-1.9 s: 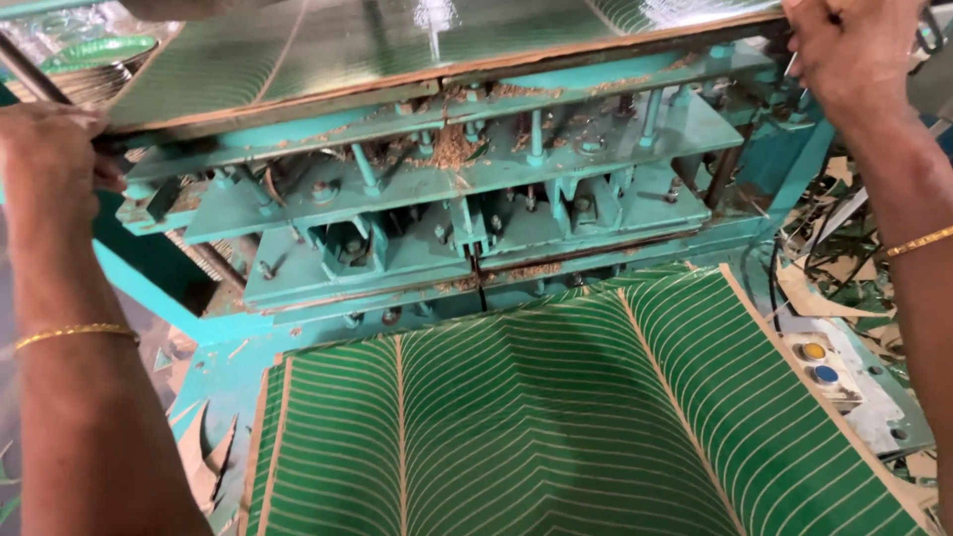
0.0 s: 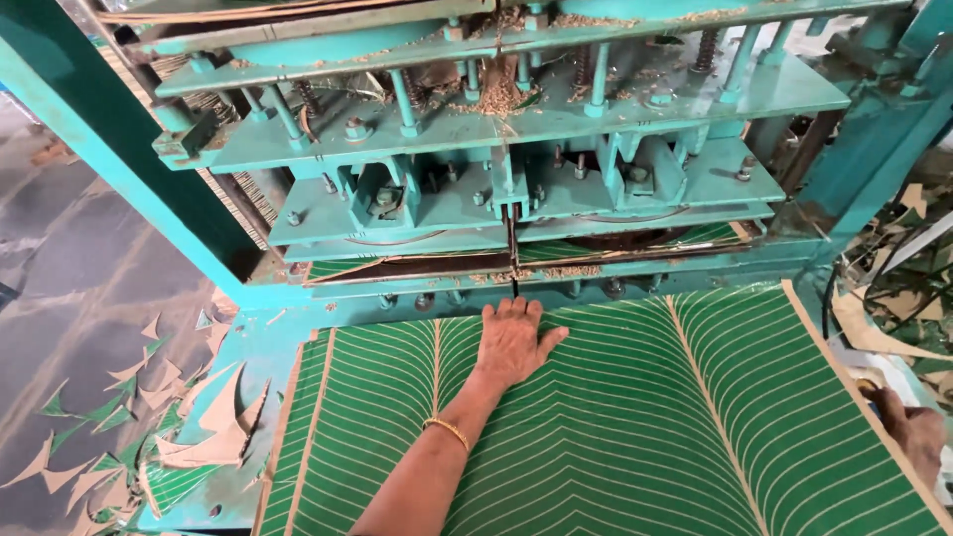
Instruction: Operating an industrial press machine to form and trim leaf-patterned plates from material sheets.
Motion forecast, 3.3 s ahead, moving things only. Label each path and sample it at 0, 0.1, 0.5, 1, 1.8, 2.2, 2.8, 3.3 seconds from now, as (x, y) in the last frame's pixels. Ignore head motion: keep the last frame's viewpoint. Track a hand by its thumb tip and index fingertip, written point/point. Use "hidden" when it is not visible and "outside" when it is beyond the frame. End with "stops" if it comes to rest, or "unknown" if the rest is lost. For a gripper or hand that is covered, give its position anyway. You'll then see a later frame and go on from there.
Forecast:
green sheet trim offcut: (655, 241) (655, 241) (655, 241) (655, 241) (629, 245) (608, 276) (607, 349) (607, 349)
green sheet trim offcut: (350, 268) (350, 268) (350, 268) (350, 268) (350, 268) (350, 268) (365, 293) (391, 316)
left hand: (565, 332)/(534, 314) (564, 330)/(536, 314) (563, 326)/(534, 312) (565, 319)/(533, 305) (585, 268)/(584, 238) (571, 279)/(576, 270) (484, 302)/(497, 289) (316, 303)/(324, 293)

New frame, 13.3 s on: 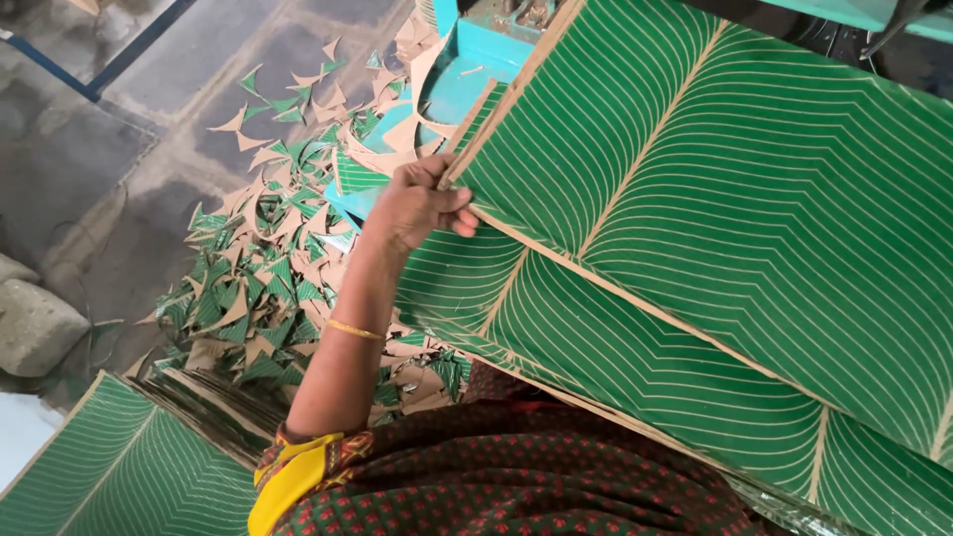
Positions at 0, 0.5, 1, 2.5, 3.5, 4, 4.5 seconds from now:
green leaf-patterned sheet: (759, 223) (794, 211) (883, 123) (877, 67) (926, 46) outside outside
left hand: (470, 190)/(480, 169) (483, 167)/(476, 175) (519, 82)/(517, 53) (532, 36)/(530, 23) (546, 3)/outside (475, 245)/(495, 199) (527, 287)/(531, 232)

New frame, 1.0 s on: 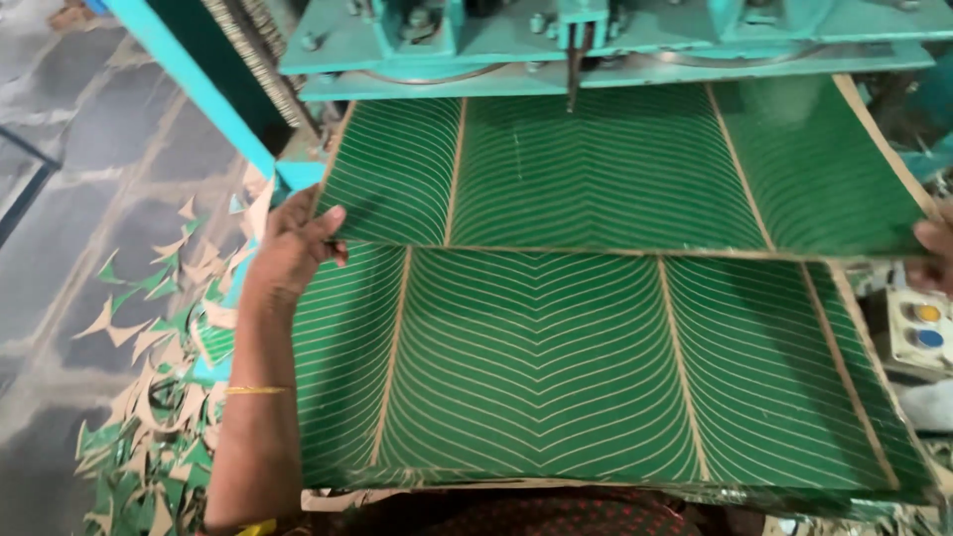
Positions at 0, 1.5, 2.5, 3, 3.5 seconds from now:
green leaf-patterned sheet: (596, 167) (594, 116) (610, 97) (631, 103) (631, 103)
left hand: (341, 208)/(337, 181) (361, 153)/(357, 143) (359, 127)/(314, 108) (376, 349)/(379, 301) (427, 375)/(412, 324)
right hand: (947, 237)/(911, 248) (859, 136)/(872, 133) (866, 122)/(867, 118) (919, 308)/(950, 288) (907, 351)/(948, 355)

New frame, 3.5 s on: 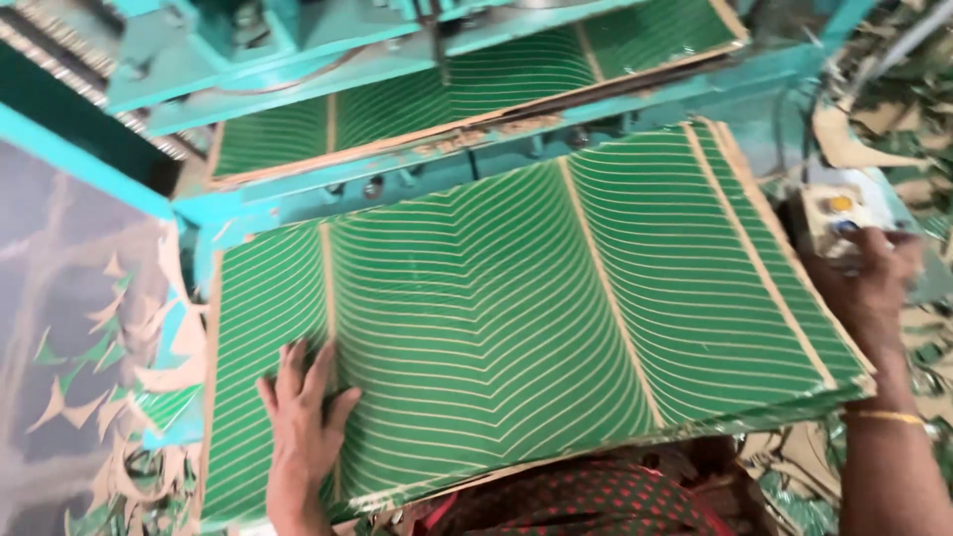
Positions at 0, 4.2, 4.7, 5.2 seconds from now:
green leaf-patterned sheet: (484, 320) (391, 399) (429, 239) (526, 154)
left hand: (357, 390)/(329, 343) (125, 432)/(134, 387) (37, 386)/outside (178, 282)/(112, 275)

